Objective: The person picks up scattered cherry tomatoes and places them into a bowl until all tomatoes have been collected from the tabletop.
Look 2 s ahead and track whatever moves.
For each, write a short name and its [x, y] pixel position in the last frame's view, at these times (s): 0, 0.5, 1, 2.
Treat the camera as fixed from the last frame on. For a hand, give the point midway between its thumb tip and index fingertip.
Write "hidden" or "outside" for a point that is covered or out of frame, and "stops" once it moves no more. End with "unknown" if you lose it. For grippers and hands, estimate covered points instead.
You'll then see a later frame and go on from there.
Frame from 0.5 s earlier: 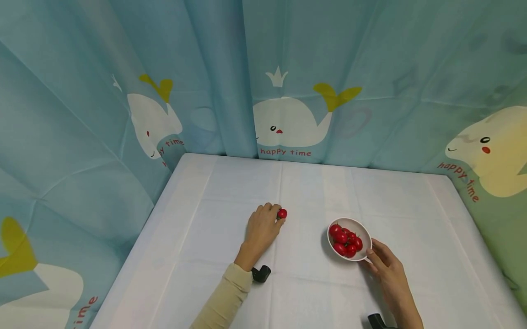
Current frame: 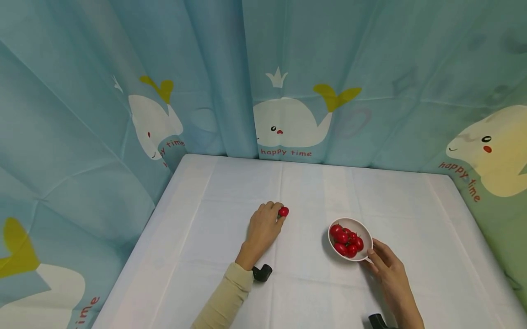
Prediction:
red cherry tomato: [283, 211] [297, 209] [323, 215] [348, 225]
left hand: [284, 213] [298, 212] [322, 216] [348, 227]

